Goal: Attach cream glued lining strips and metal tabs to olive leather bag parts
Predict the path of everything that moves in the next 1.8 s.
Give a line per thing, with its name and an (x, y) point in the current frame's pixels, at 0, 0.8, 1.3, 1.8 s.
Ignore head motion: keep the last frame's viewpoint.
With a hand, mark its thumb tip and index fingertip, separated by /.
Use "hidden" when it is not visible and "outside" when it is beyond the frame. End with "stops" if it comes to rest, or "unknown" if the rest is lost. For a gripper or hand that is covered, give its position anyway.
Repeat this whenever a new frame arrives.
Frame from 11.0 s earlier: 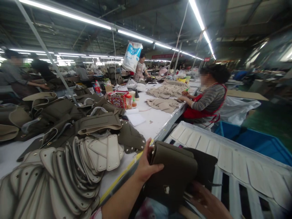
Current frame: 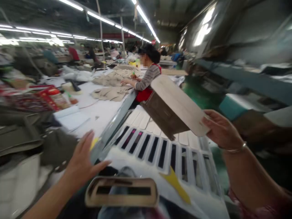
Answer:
olive leather bag body: (122, 200) (122, 200) (122, 200) (124, 205)
cream oval lining strip: (180, 105) (109, 165) (112, 156) (122, 190)
brown bag-shaping insert: (164, 117) (104, 191) (103, 184) (121, 203)
left hand: (112, 155)/(95, 127) (91, 176)/(96, 164) (88, 171)/(94, 163) unknown
right hand: (200, 120)/(197, 117) (124, 198)/(132, 156) (124, 180)/(133, 152) (147, 193)/(141, 175)

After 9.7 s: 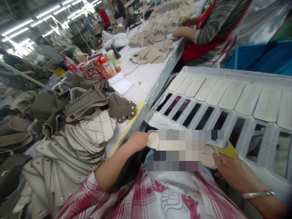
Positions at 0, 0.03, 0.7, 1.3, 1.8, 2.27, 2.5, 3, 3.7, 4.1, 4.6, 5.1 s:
olive leather bag body: hidden hidden (178, 159) (178, 159) (174, 155) (174, 154) (174, 155) (173, 154) (173, 153) (179, 156) (173, 152) (177, 154)
cream oval lining strip: (182, 148) (182, 148) (181, 150) (179, 150) (175, 147) (175, 146) (175, 148) (174, 148) (174, 147) (181, 149) (173, 146) (177, 148)
left hand: (147, 136)/(145, 141) (147, 136)/(145, 141) (150, 137)/(143, 140) (159, 144)/(151, 145) (196, 170)/(203, 160) (199, 173)/(200, 161) (199, 170)/(202, 161) (197, 163)/(202, 160) (197, 166)/(202, 158) (192, 172)/(196, 146) (151, 137)/(146, 138) (159, 135)/(157, 132)

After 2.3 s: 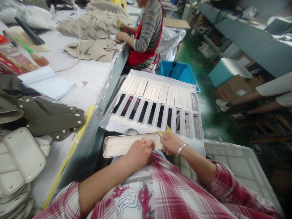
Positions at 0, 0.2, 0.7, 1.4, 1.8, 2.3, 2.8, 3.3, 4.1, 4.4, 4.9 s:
olive leather bag body: (133, 151) (133, 152) (133, 152) (133, 152) (137, 153) (132, 151) (135, 151) (140, 148) (136, 144) (133, 145) (134, 147)
cream oval lining strip: (133, 144) (133, 146) (133, 146) (132, 145) (137, 145) (132, 145) (135, 145) (139, 148) (136, 147) stops
left hand: (154, 159)/(153, 149) (153, 156)/(154, 148) (151, 151)/(154, 147) (151, 154)/(154, 145) (147, 163)/(147, 139) (108, 145)/(101, 148) (115, 140)/(113, 136) (143, 139)/(151, 138) (121, 142)/(133, 138) (114, 142)/(126, 137) (106, 144)/(114, 138)
right hand: (160, 142)/(163, 147) (160, 142)/(161, 144) (157, 135)/(159, 139) (159, 139)/(162, 143) (157, 140)/(163, 144) (157, 141)/(162, 143) (159, 138)/(162, 138) (157, 136)/(155, 139) (142, 136)/(138, 136) (130, 137)/(126, 137) (113, 140)/(110, 143)

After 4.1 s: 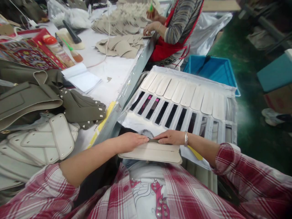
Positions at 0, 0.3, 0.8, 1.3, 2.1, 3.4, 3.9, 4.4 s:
cream oval lining strip: (151, 152) (149, 153) (149, 152) (148, 151) (150, 151) (147, 147) stops
left hand: (135, 143)/(148, 142) (130, 142)/(141, 139) (122, 142)/(129, 137) (150, 160)/(156, 152) (165, 159)/(164, 160) (148, 154)/(146, 156) (138, 157)/(138, 150) (131, 152)/(130, 153)
right hand: (159, 142)/(153, 140) (146, 140)/(141, 139) (128, 140)/(125, 142) (174, 149)/(168, 140) (176, 162)/(182, 159) (156, 153)/(153, 163) (147, 151)/(144, 161) (140, 150)/(135, 160)

